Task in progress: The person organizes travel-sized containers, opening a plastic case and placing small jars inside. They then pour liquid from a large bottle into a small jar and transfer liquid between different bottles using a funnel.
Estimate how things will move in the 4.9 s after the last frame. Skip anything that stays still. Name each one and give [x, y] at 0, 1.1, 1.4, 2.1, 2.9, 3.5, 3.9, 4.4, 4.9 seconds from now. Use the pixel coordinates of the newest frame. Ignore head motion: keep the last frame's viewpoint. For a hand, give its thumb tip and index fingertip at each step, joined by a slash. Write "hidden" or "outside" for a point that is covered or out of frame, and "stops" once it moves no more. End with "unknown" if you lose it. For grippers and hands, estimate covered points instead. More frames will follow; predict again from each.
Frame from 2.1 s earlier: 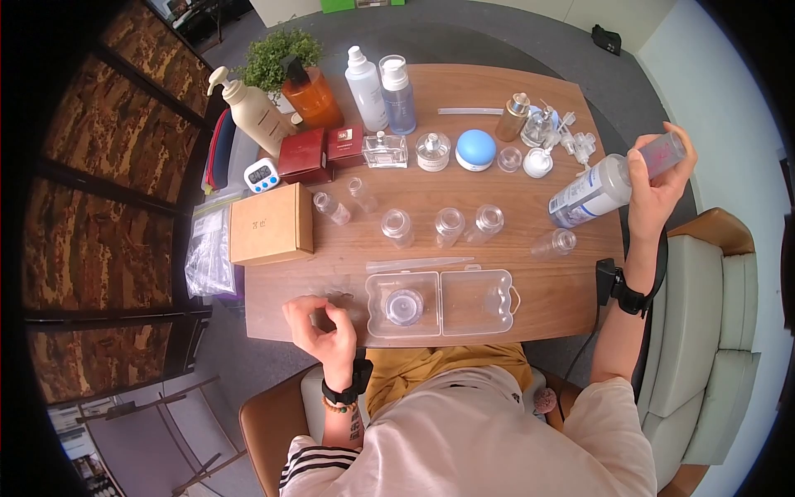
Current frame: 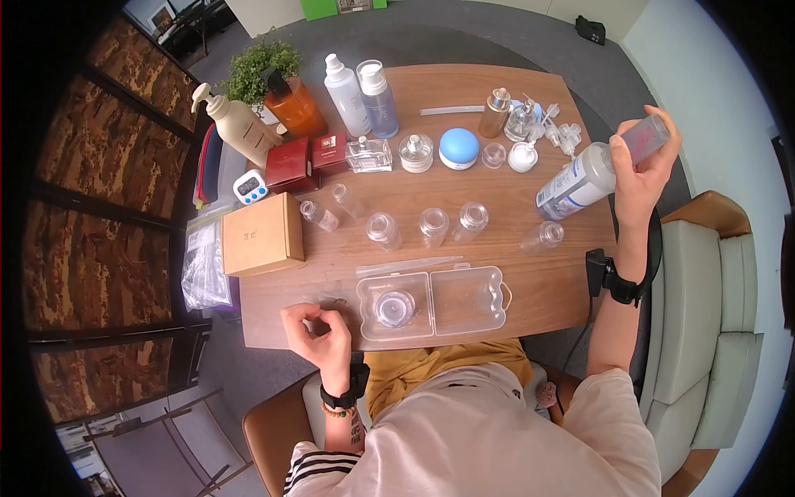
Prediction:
small frosted bottle: hidden [654, 137] [681, 168] [461, 395] [332, 247] stops
left hand: [320, 313]/[316, 310] [319, 312]/[320, 310] [313, 322]/[315, 323] [468, 411]/[452, 363] [347, 258]/[330, 240] [333, 297]/[320, 297] [363, 320]/[358, 326] [371, 331]/[367, 332] [379, 321]/[376, 321]

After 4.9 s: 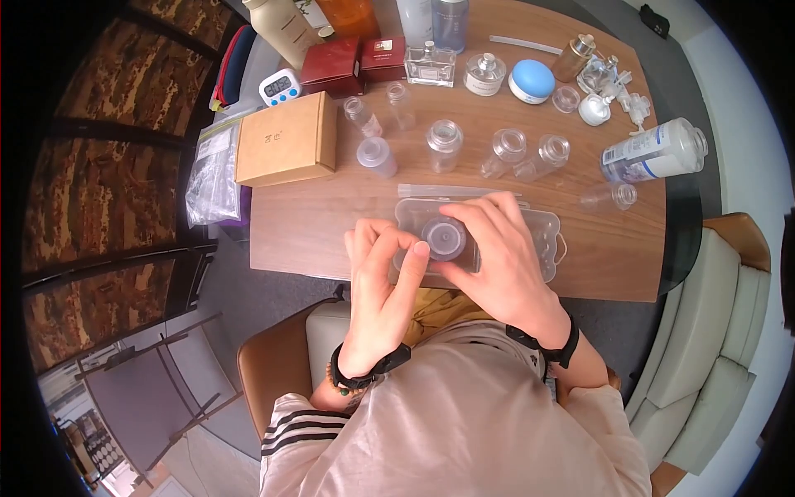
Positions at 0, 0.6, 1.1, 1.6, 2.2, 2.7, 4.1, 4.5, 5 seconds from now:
clear plastic bottle: [446, 240] [446, 241] [483, 240] [532, 246] [531, 244] [531, 242] [532, 246] [534, 252] [536, 254]
clear plastic bottle: [443, 144] [443, 144] [443, 144] [443, 144] [444, 143] [440, 248] [448, 245] stops
small translucent funnel: [443, 237] [444, 237] [485, 241] [535, 246] [533, 243] [532, 242] [532, 243] stops
left hand: [424, 250]/[419, 251] [427, 247]/[420, 248] [419, 240]/[411, 249] [442, 166]/[438, 100] [440, 164]/[444, 116] [432, 271]/[433, 232] [526, 287]/[518, 271] [518, 257]/[518, 266] [519, 251]/[516, 266]
right hand: [447, 262]/[447, 211] [447, 257]/[450, 214] [479, 260]/[493, 215] [521, 261]/[543, 224] [521, 261]/[542, 221] [512, 264]/[544, 219] [518, 261]/[544, 224] stops

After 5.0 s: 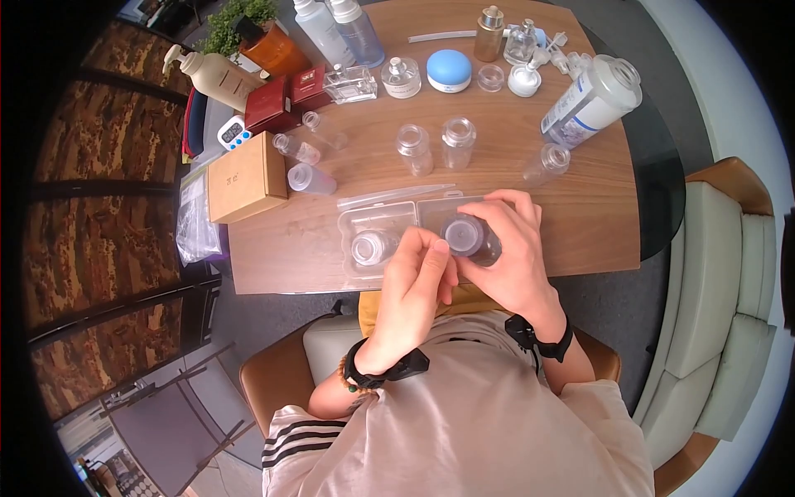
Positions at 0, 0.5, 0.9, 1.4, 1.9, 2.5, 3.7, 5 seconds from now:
right hand: [462, 250]/[464, 212] [460, 253]/[465, 212] [466, 257]/[469, 220] [468, 256]/[469, 226] [468, 257]/[469, 227] [466, 258]/[469, 228] [497, 241]/[528, 268] [459, 250]/[467, 209]

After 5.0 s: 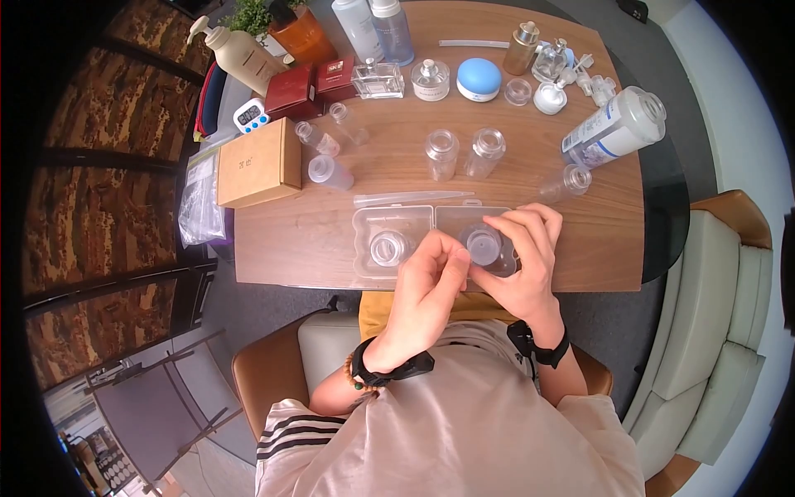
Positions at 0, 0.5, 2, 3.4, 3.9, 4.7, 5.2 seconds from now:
small translucent funnel: [483, 247] [485, 247] [358, 252] [382, 249] stops
left hand: [463, 251]/[464, 261] [466, 255]/[463, 263] [330, 261]/[333, 285] [351, 254]/[362, 272] [340, 247]/[352, 251] [335, 252]/[347, 260] [353, 254]/[364, 269]

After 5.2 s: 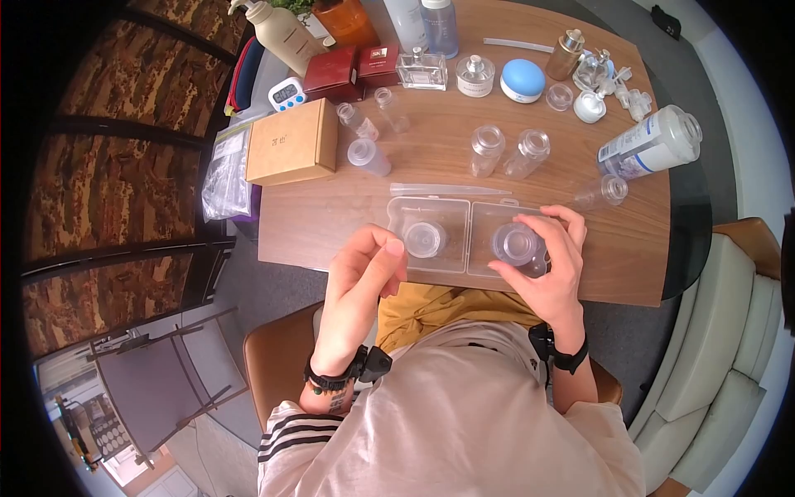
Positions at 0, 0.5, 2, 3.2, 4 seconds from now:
clear plastic bottle: [517, 245] [516, 245] [482, 234] stops
right hand: [495, 262]/[519, 220] [496, 261]/[520, 222] [481, 255]/[472, 204] [486, 258]/[466, 206] [487, 258]/[459, 204]

